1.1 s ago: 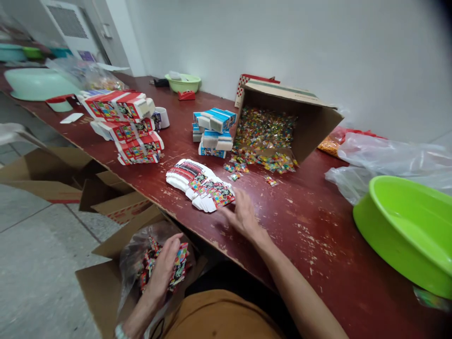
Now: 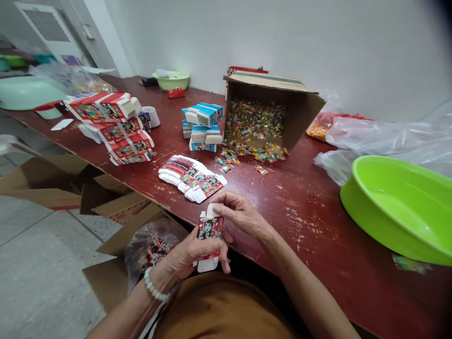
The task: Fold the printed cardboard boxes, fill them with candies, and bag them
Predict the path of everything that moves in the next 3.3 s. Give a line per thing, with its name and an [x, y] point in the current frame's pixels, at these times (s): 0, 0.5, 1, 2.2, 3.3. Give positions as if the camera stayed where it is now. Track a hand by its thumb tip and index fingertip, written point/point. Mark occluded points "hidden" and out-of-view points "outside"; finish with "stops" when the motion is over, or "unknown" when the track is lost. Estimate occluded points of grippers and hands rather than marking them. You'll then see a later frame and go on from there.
small red printed candy box: [210, 235] [204, 216] [210, 228] [205, 232] [196, 257]
left hand: [225, 243]/[225, 251] [224, 227]/[221, 222] [212, 218]/[203, 207] [202, 206]/[216, 220] [197, 263]/[203, 250]
right hand: [214, 208]/[210, 208] [212, 212]/[210, 221] [213, 212]/[215, 204] [209, 210]/[210, 213] [260, 184]/[251, 179]

